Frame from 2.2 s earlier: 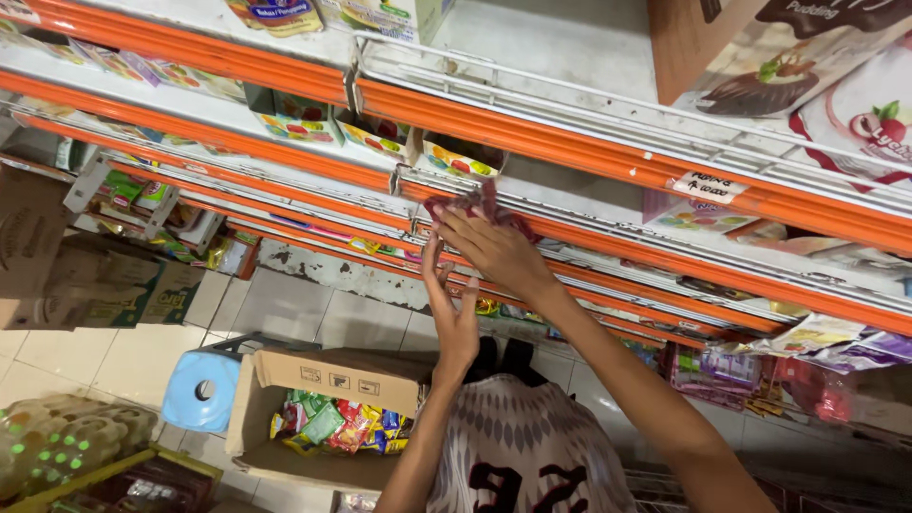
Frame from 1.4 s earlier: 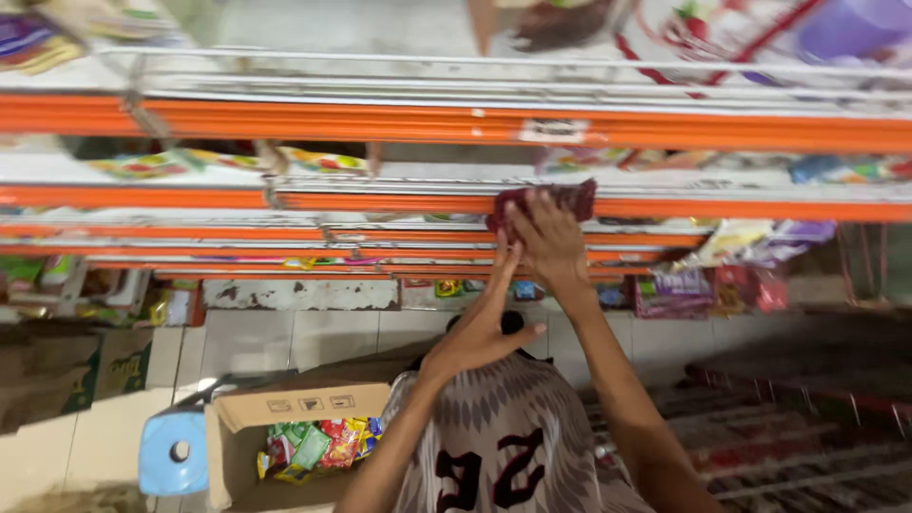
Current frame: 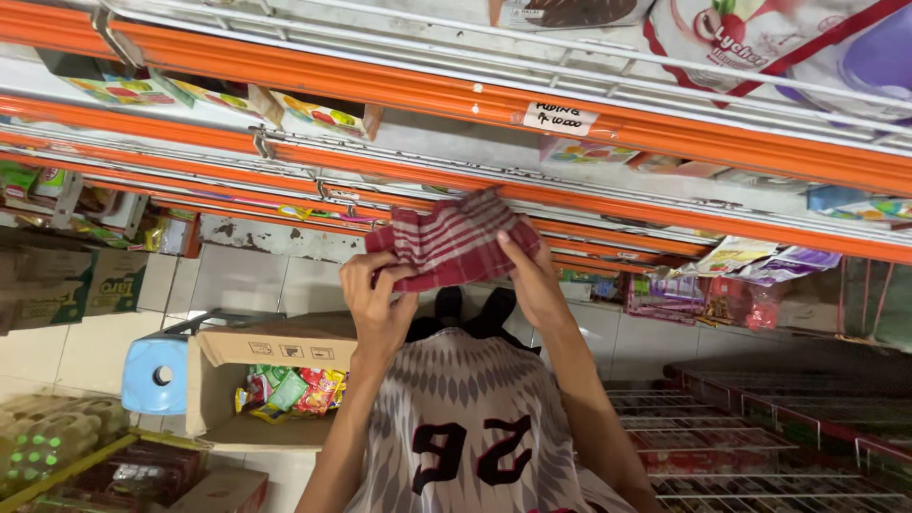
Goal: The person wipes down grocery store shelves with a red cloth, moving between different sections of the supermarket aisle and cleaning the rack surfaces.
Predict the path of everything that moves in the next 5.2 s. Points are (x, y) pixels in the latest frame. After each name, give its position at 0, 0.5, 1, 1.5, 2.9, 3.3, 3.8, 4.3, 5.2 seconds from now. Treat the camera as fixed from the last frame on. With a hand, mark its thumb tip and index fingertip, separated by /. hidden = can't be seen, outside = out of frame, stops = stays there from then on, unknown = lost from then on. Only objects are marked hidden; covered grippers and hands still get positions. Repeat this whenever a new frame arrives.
red striped cloth: (450, 244) (530, 265) (599, 276) (604, 226) (620, 241) (632, 249) (622, 246) (630, 243) (642, 253)
left hand: (416, 284)/(408, 270) (509, 293)/(508, 232) (582, 277)/(600, 245) (580, 234)/(586, 213) (627, 259)/(620, 224) (619, 267)/(626, 228) stops
right hand: (503, 236)/(500, 212) (576, 262)/(562, 254) (654, 302)/(635, 293) (619, 219)/(629, 220) (614, 244)/(624, 239) (666, 243)/(672, 245) (653, 245)/(667, 249) (668, 239)/(664, 239) (680, 249)/(682, 245)

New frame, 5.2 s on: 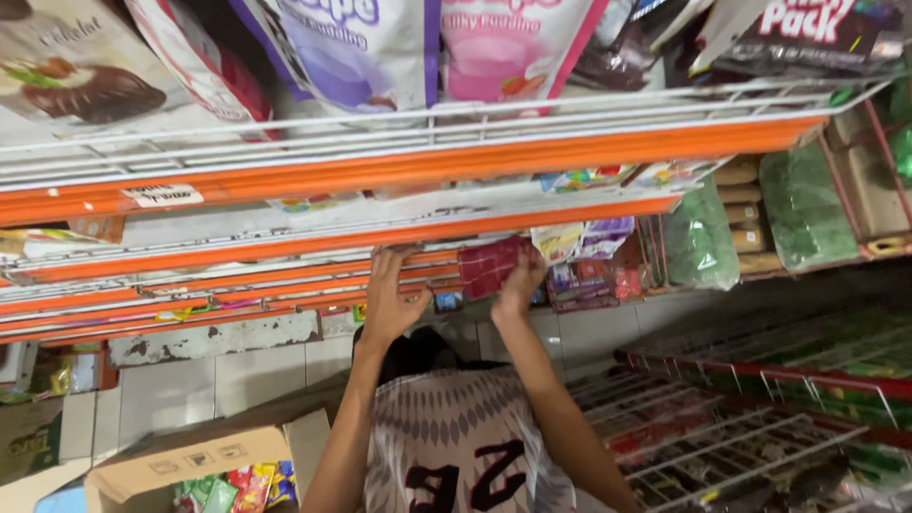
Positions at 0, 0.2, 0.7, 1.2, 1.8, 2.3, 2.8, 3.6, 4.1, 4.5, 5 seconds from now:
red striped cloth: (494, 266) (450, 263) (407, 268) (369, 278) (392, 279) (338, 285) (243, 301) (234, 316) (178, 317) (302, 299) (268, 293)
left hand: (428, 286)/(418, 250) (431, 286)/(422, 253) (443, 315)/(435, 292) (377, 275)/(361, 285) (396, 287)/(383, 291) (352, 286)/(320, 289) (250, 302)/(213, 307) (234, 312)/(198, 314) (185, 318)/(169, 322) (309, 317)/(289, 309) (282, 303)/(269, 304)
right hand: (522, 254)/(528, 250) (464, 259)/(494, 260) (438, 264)/(452, 258) (438, 273)/(434, 267) (454, 274)/(452, 249) (458, 266)/(456, 246) (420, 283)/(411, 264) (384, 298)/(383, 276) (379, 288)/(392, 269) (370, 288)/(370, 267) (343, 281)/(365, 259)

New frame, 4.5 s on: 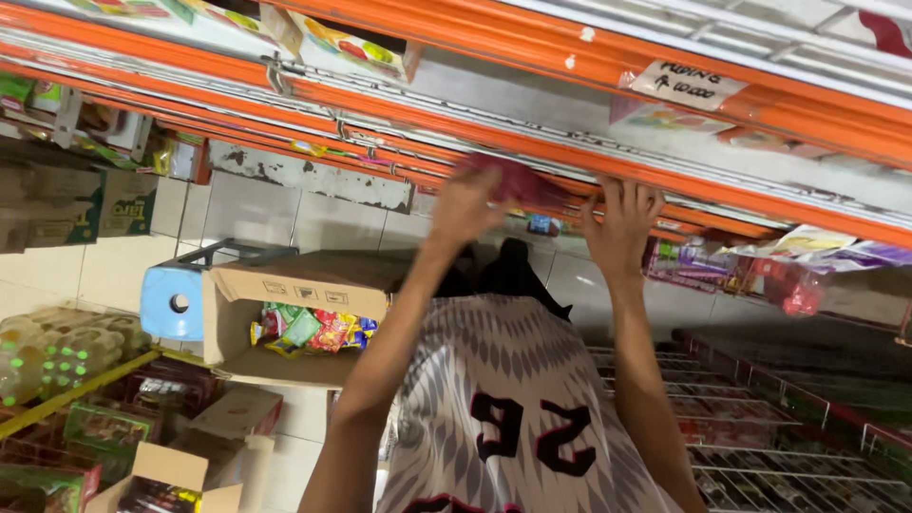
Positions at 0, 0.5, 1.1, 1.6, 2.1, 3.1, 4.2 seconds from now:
red striped cloth: (510, 182) (483, 163) (381, 146) (441, 158) (484, 164) (454, 159) (501, 168)
left hand: (511, 204)/(494, 189) (493, 180)/(479, 176) (416, 149)/(383, 132) (452, 169)/(441, 161) (502, 174)/(483, 158) (462, 164)/(434, 170) (515, 178)/(494, 177)
right hand: (588, 198)/(601, 175) (564, 180)/(602, 164) (560, 182)/(600, 173) (560, 178)/(597, 173) (567, 176)/(603, 176) (569, 179)/(602, 174) (573, 184)/(604, 172)

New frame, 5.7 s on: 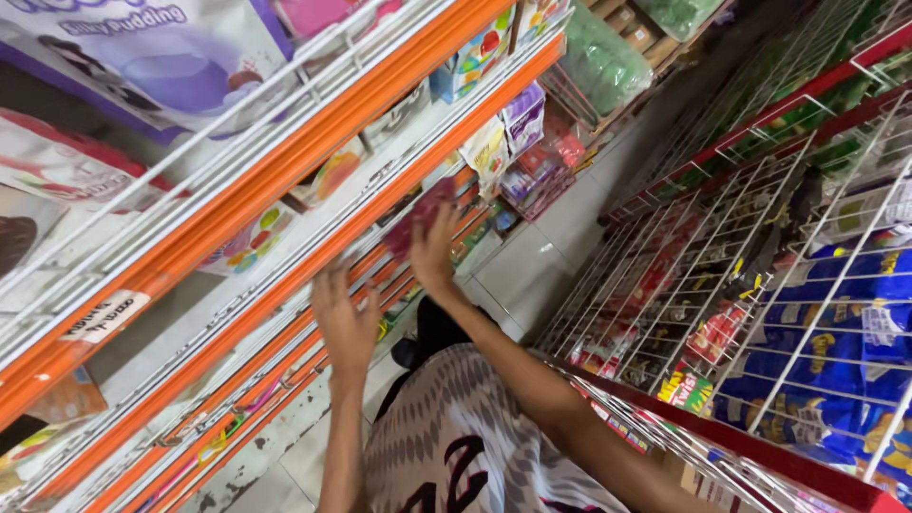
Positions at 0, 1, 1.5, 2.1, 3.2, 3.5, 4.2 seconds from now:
red striped cloth: (422, 218) (319, 454) (330, 505) (327, 433) (316, 490) (326, 495) outside
left hand: (376, 279)/(357, 254) outside/(268, 508) outside/(292, 505) (317, 430)/(325, 432) (315, 500)/(300, 507) outside outside
right hand: (418, 217)/(441, 200) (330, 447)/(311, 435) (342, 482)/(322, 482) (321, 444)/(300, 446) (321, 492)/(290, 482) (317, 473)/(309, 474) (296, 504)/(292, 501)

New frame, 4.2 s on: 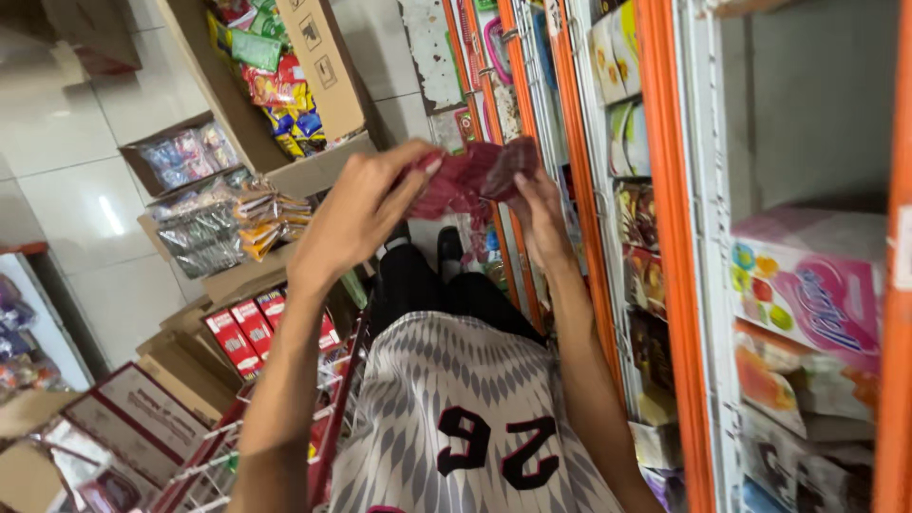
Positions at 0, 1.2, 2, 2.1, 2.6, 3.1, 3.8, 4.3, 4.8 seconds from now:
red striped cloth: (470, 177) (495, 125) (385, 107) (388, 110) (322, 130) (508, 142) (754, 56) (778, 60) (603, 111)
left hand: (431, 170)/(439, 153) (498, 141)/(487, 108) (356, 156)/(354, 164) (354, 162)/(351, 167) (389, 163)/(374, 158) (520, 179)/(508, 140) (782, 104)/(836, 13) (752, 124)/(806, 58) (596, 113)/(608, 69)
right hand: (510, 182)/(506, 157) (517, 145)/(504, 130) (375, 140)/(369, 125) (376, 145)/(375, 127) (320, 159)/(311, 136) (522, 155)/(526, 125) outside (904, 369)/outside (694, 348)/(748, 347)

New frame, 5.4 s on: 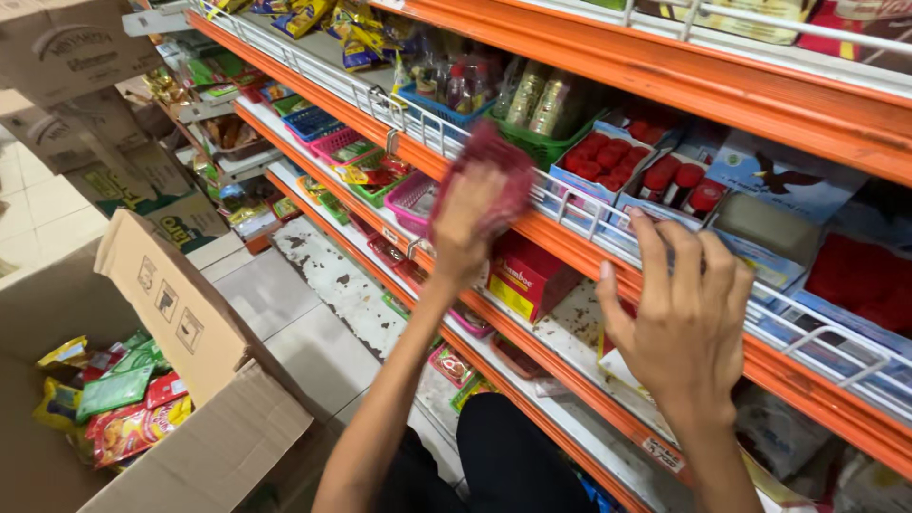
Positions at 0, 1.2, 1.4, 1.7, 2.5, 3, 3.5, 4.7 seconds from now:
red striped cloth: (484, 182) (498, 156) (516, 177) (561, 239) (610, 265) outside (815, 404) outside
left hand: (489, 203)/(497, 169) (532, 207)/(505, 145) (521, 215)/(505, 165) (574, 255)/(580, 225) (615, 320)/(631, 276) outside (795, 422)/(847, 419) outside
right hand: (608, 267)/(643, 216) (620, 271)/(661, 218) (619, 265)/(665, 211) (633, 270)/(673, 216) outside outside outside outside

